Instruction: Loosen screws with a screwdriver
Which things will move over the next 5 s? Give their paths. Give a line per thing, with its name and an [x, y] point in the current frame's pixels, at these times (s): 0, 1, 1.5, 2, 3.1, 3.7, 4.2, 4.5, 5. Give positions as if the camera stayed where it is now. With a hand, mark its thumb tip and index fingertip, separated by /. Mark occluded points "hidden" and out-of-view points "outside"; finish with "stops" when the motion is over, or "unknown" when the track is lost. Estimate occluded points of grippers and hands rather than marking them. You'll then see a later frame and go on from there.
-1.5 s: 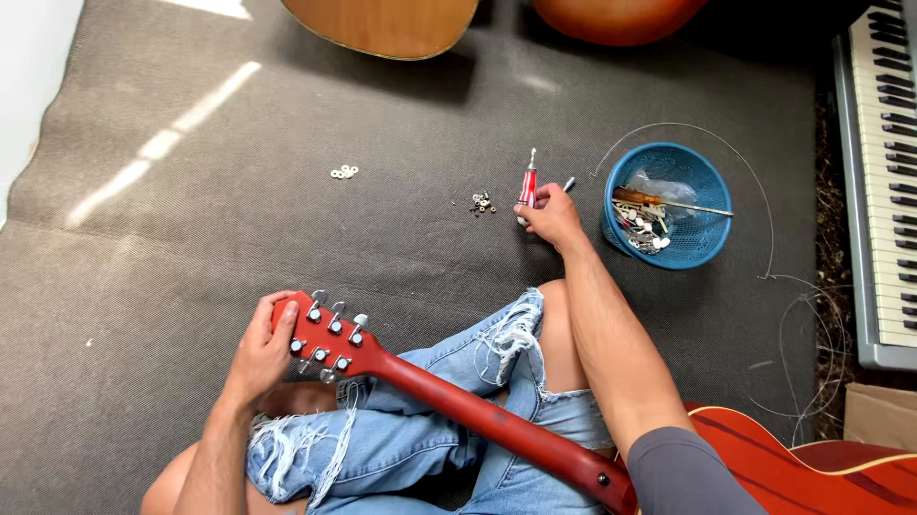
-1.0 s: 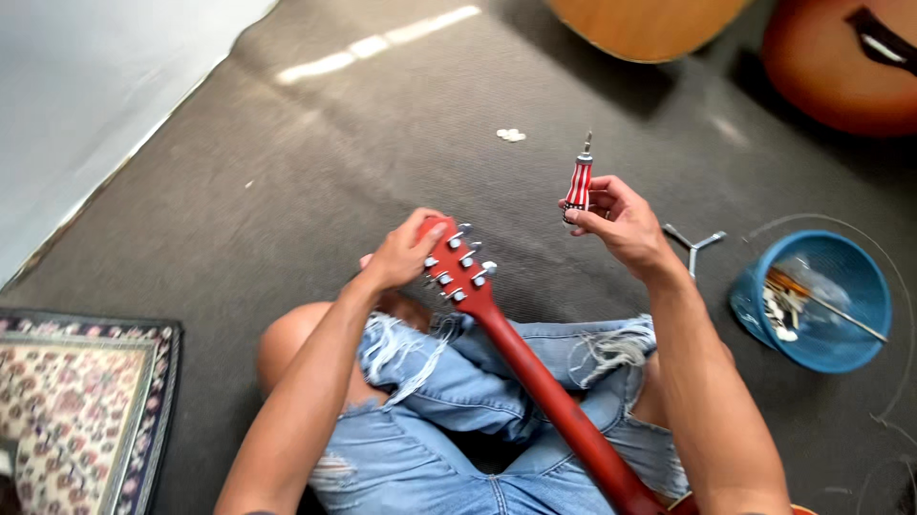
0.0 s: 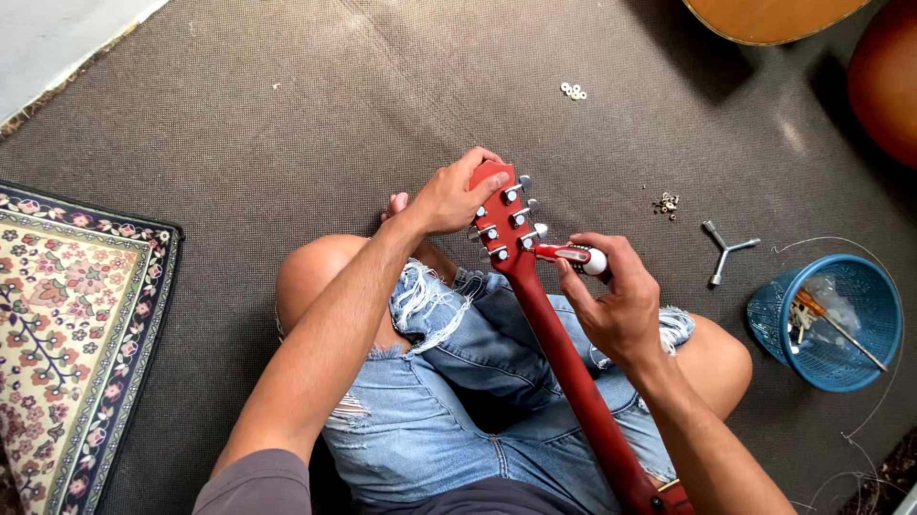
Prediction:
right hand: [562, 260]/[575, 240] [557, 268]/[566, 248] [556, 268]/[566, 249] [541, 267]/[564, 264] [548, 268]/[566, 259] [547, 283]/[557, 260] [549, 275]/[563, 242] [546, 273]/[559, 250] [544, 274]/[557, 253]

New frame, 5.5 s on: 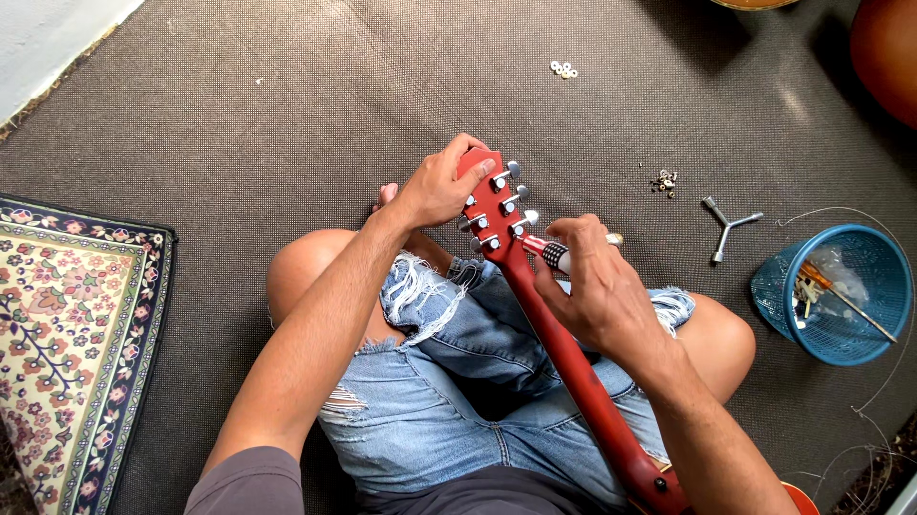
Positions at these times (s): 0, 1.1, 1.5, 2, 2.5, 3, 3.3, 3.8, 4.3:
right hand: [531, 261]/[548, 228] [540, 255]/[556, 228] [537, 258]/[544, 226] [535, 250]/[557, 221] [539, 250]/[556, 212] [532, 257]/[553, 211] [540, 260]/[556, 213] [538, 250]/[568, 209] [543, 252]/[560, 211]

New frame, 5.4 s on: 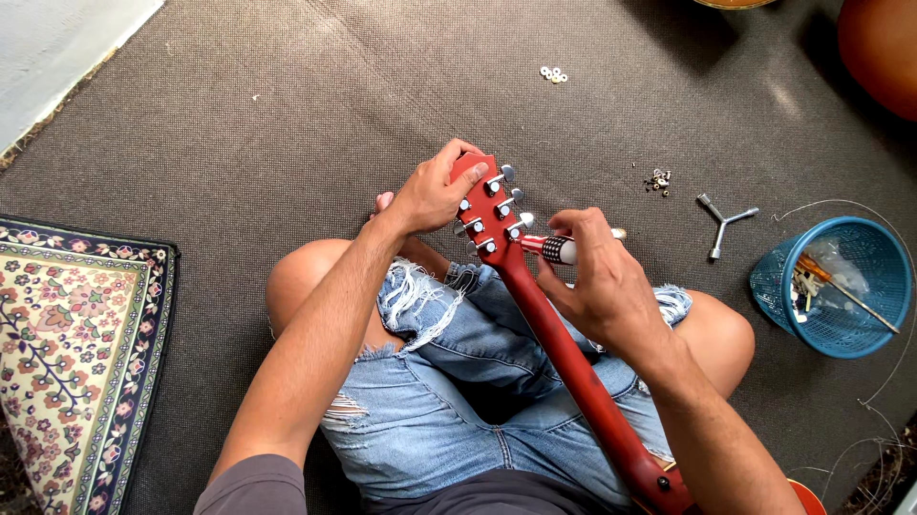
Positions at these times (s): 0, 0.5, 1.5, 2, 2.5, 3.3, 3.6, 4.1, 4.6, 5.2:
red acoustic guitar: [572, 366] [570, 367] [591, 379] [597, 376] [597, 376] [569, 354] [564, 358] stops
stars-and-stripes screwdriver: [550, 248] [570, 236] [645, 188] [658, 191] [645, 202] [581, 171] [541, 202] [539, 203] [523, 220] [514, 223]
right hand: [538, 260]/[552, 223] [553, 245]/[567, 222] [649, 190]/[661, 191] [661, 192]/[673, 201] [641, 210]/[651, 177] [576, 177]/[595, 138] [533, 206]/[548, 178] [529, 210]/[546, 183] [513, 232]/[521, 206] [501, 232]/[501, 207]

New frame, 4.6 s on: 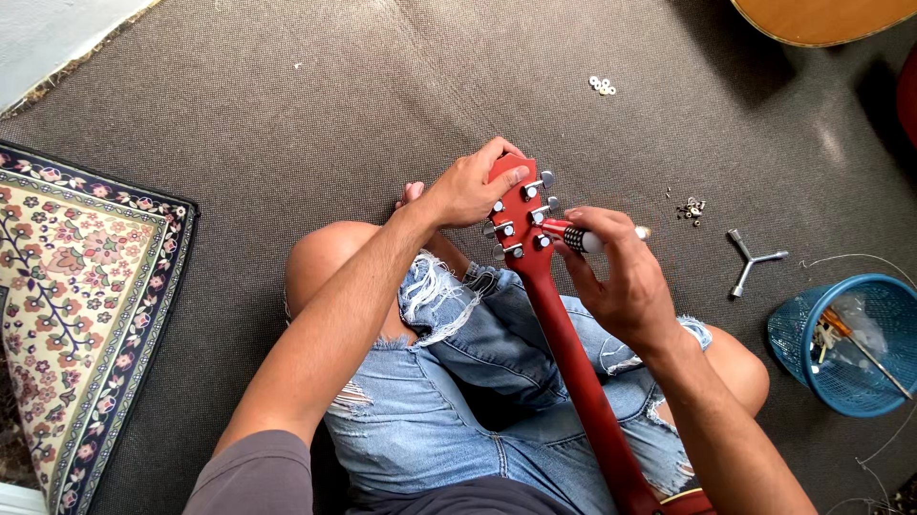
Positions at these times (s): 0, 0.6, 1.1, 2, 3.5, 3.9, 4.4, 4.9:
right hand: [556, 245]/[571, 220] [544, 243]/[548, 218] [551, 235]/[574, 224] [562, 237]/[577, 215] [552, 226]/[581, 198] [560, 227]/[585, 209] [561, 244]/[584, 206] [560, 231]/[596, 204]

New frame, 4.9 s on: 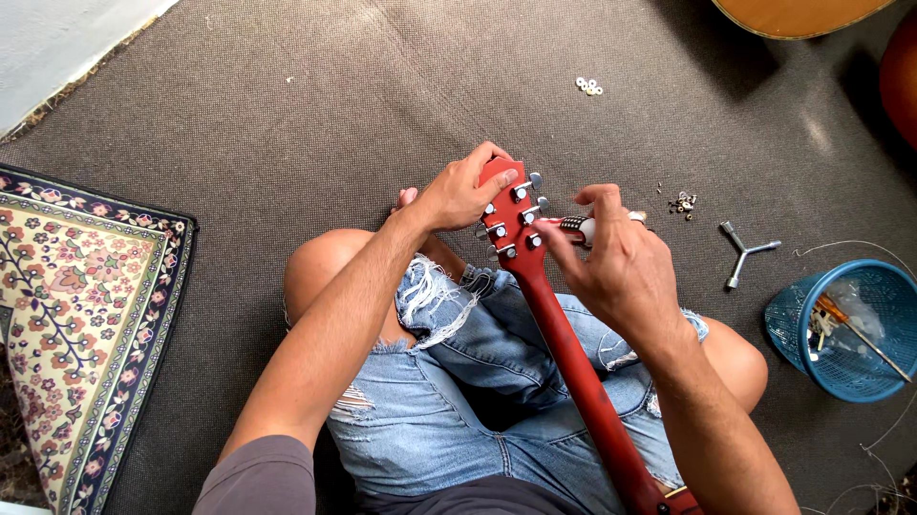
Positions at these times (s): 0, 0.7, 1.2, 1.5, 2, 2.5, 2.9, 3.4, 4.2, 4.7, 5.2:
red acoustic guitar: [582, 378] [581, 377] [580, 378] [581, 379] [580, 378] [579, 378] [590, 385] [597, 390] [607, 397] stops
stars-and-stripes screwdriver: [569, 227] [565, 227] [567, 229] [568, 230] [571, 228] [636, 206] [700, 185] [710, 206] [704, 206] [718, 204] [705, 203]
right hand: [549, 229]/[584, 201] [545, 232]/[574, 197] [546, 235]/[572, 198] [550, 233]/[576, 200] [557, 236]/[577, 200] [620, 206]/[642, 186] [700, 183]/[717, 179] [715, 203]/[727, 205] [712, 201]/[719, 205] [722, 203]/[736, 204] [702, 205]/[717, 204]

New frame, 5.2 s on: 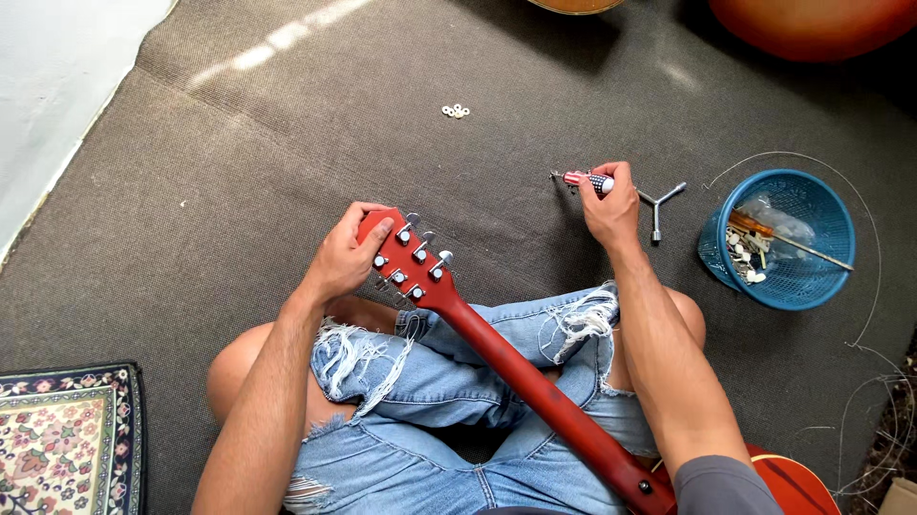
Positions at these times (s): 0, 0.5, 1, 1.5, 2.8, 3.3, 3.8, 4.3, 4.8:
red acoustic guitar: [542, 395] [540, 395] [542, 396] [527, 389] [504, 388] stops
stars-and-stripes screwdriver: [586, 180] [586, 183] [586, 182] [517, 166] [412, 244] [400, 248] stops
left hand: [394, 222]/[397, 213] [395, 224]/[396, 215] [396, 226]/[396, 215] [391, 228]/[394, 215] [381, 226]/[385, 216] [379, 228]/[382, 216] [380, 229]/[382, 218] [390, 249]/[385, 216] [393, 256]/[383, 221]
right hand: [584, 184]/[598, 177] [585, 188]/[599, 180] [584, 187]/[599, 177] [514, 156]/[523, 152] [402, 256]/[405, 230] [382, 254]/[398, 238] [388, 255]/[387, 224] [383, 244]/[381, 217] [390, 265]/[368, 219]

